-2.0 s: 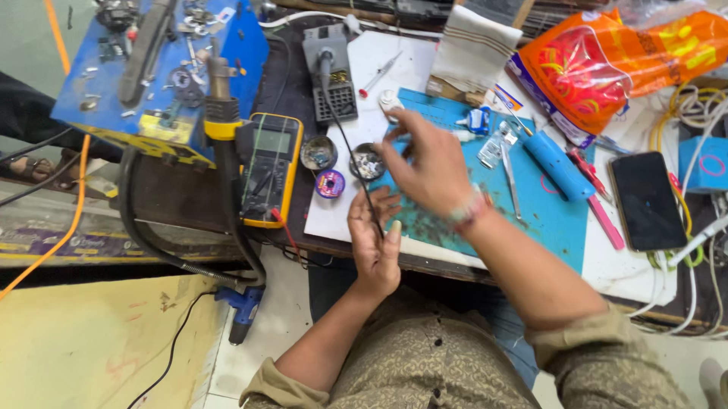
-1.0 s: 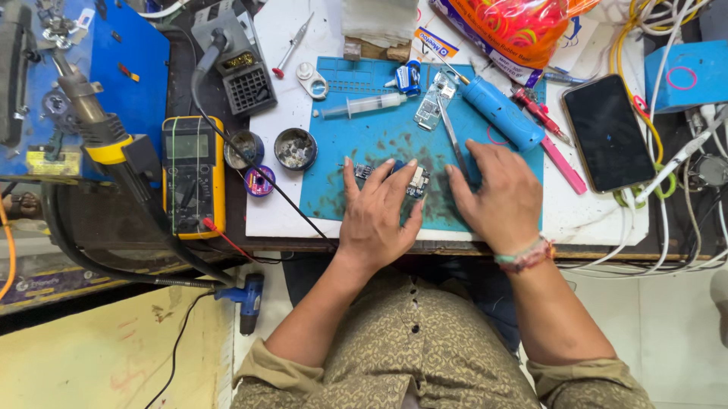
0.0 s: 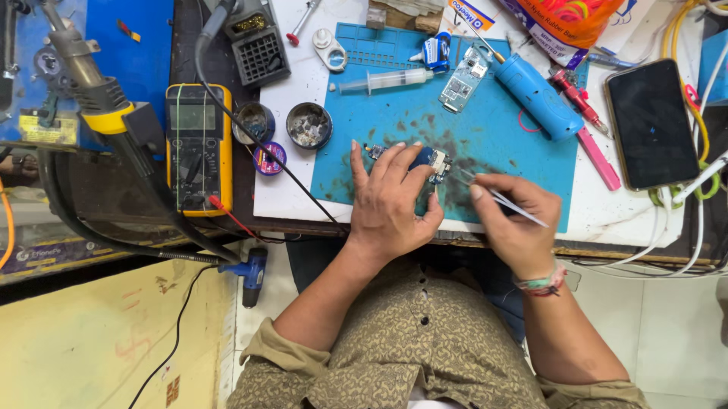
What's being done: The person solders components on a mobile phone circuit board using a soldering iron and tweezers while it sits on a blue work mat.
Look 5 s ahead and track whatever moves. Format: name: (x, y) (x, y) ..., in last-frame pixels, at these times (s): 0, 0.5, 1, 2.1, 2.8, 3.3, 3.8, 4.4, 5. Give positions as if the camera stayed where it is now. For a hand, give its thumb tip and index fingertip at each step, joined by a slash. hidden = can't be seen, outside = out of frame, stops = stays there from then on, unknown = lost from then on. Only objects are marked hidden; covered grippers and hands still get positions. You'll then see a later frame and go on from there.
metal tweezers: (500, 198) (485, 207) (485, 208) (487, 209) (530, 216) hidden hidden hidden (487, 203)
right hand: (477, 189)/(481, 179) (463, 195)/(467, 188) (463, 195)/(466, 188) (466, 201)/(468, 192) (511, 190)/(514, 174) unknown

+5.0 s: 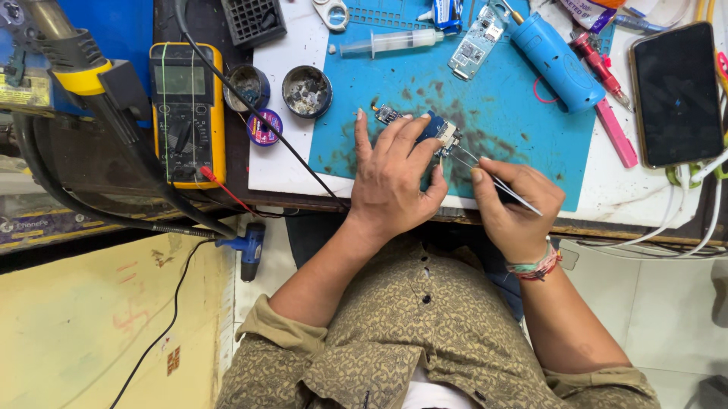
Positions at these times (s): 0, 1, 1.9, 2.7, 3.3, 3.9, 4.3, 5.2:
metal tweezers: (497, 182) (497, 187) (547, 188) (521, 185) (508, 182) (499, 174) (501, 176) (469, 180)
flux syringe: (392, 42) (392, 42) (392, 42) (424, 32) (431, 135) (431, 135) (418, 67) (385, 43)
left hand: (438, 170)/(438, 139) (440, 171)/(440, 142) (452, 177)/(434, 176) (396, 58)/outside (409, 148)/(425, 121) (407, 153)/(424, 124) (400, 106)/(417, 60) (422, 166)/(425, 141)
right hand: (478, 169)/(486, 160) (478, 176)/(486, 165) (535, 181)/(605, 158) (506, 170)/(519, 155) (488, 166)/(495, 159) (480, 168)/(486, 158) (484, 168)/(491, 158) (465, 181)/(468, 174)

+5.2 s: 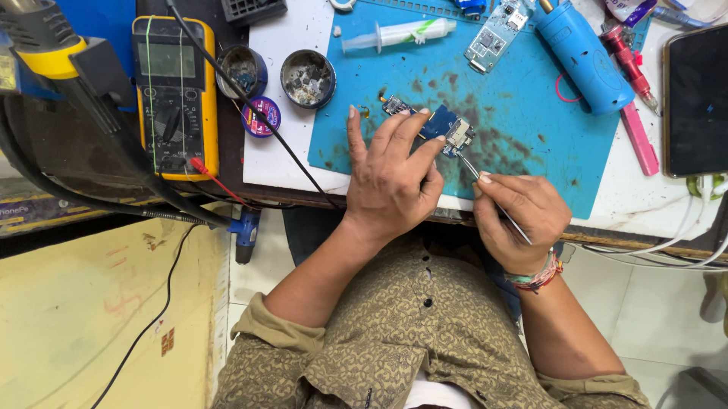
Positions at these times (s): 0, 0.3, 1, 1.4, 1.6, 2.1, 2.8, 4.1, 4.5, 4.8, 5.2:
blue phone circuit board: (436, 123) (436, 123) (436, 123) (448, 132) (439, 117) (444, 111) stops
metal tweezers: (494, 198) (494, 198) (531, 158) (504, 107) stops
black corded soldering iron: hidden hidden hidden hidden hidden hidden hidden (591, 170) (485, 217) (477, 217) (474, 215)
left hand: (433, 166)/(439, 140) (433, 166)/(438, 140) (444, 165)/(438, 131) (477, 160)/(452, 114) (466, 167)/(464, 120) (264, 139)/(236, 90) outside (418, 182)/(430, 161) (406, 171)/(412, 149) stops
right hand: (479, 184)/(483, 178) (478, 185)/(481, 178) (511, 165)/(542, 132) (521, 191)/(642, 175) (512, 170)/(541, 140) (540, 167)/(640, 146) (520, 163)/(607, 132) (566, 180)/(587, 152) (467, 201)/(479, 195) (457, 202)/(470, 196) (455, 200)/(466, 195)

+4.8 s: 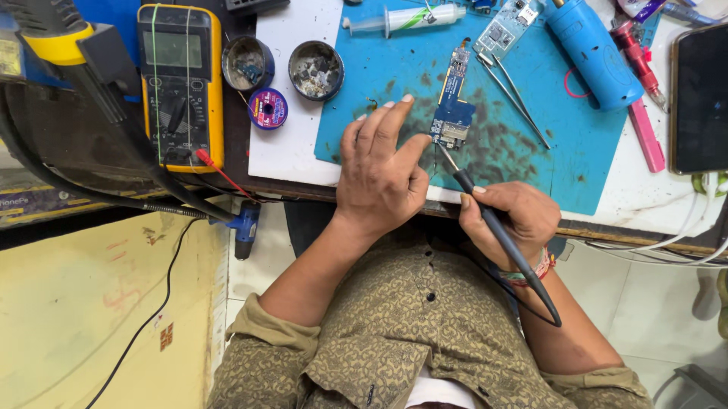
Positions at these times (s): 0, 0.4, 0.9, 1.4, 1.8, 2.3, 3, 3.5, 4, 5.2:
blue phone circuit board: (454, 105) (454, 105) (454, 105) (454, 105) (454, 105) (454, 105) (454, 105) (459, 100) (425, 118) (425, 118)
black corded soldering iron: (487, 212) (484, 211) (484, 211) (485, 212) (486, 212) (483, 215) (534, 205) (491, 142) (508, 163) (491, 221)
left hand: (414, 164)/(423, 137) (414, 165)/(423, 139) (414, 165)/(424, 139) (415, 164)/(425, 138) (415, 165)/(425, 138) (415, 166)/(424, 140) (417, 166)/(427, 140) (408, 167)/(419, 146) (429, 160)/(416, 163) (425, 170)/(434, 144)
right hand: (467, 197)/(481, 192) (464, 195)/(476, 191) (465, 196)/(476, 191) (465, 196)/(476, 192) (465, 197)/(476, 192) (464, 198)/(475, 192) (507, 198)/(560, 160) (459, 136)/(482, 102) (476, 145)/(490, 112) (467, 200)/(480, 196)

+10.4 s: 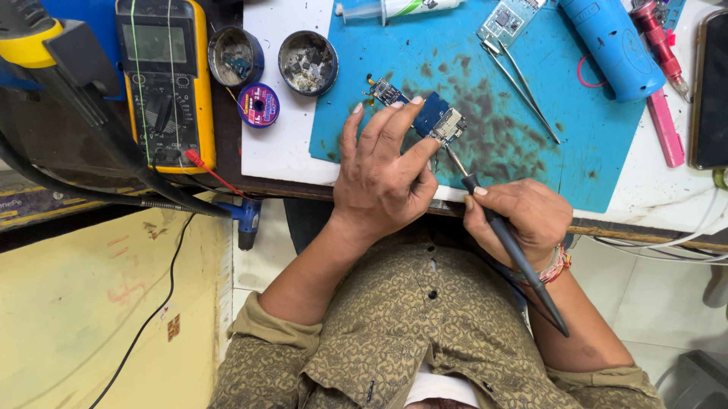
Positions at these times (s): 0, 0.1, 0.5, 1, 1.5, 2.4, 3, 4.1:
blue phone circuit board: (427, 110) (427, 110) (427, 110) (427, 110) (427, 110) (427, 110) (430, 120) (424, 133)
black corded soldering iron: (495, 219) (495, 219) (495, 219) (495, 221) (493, 220) (481, 227) (583, 213) (513, 216)
left hand: (425, 165)/(434, 138) (425, 165)/(434, 138) (425, 165)/(434, 140) (425, 166)/(433, 139) (424, 166)/(433, 140) (424, 165)/(433, 139) (426, 161)/(424, 102) (437, 167)/(434, 152)

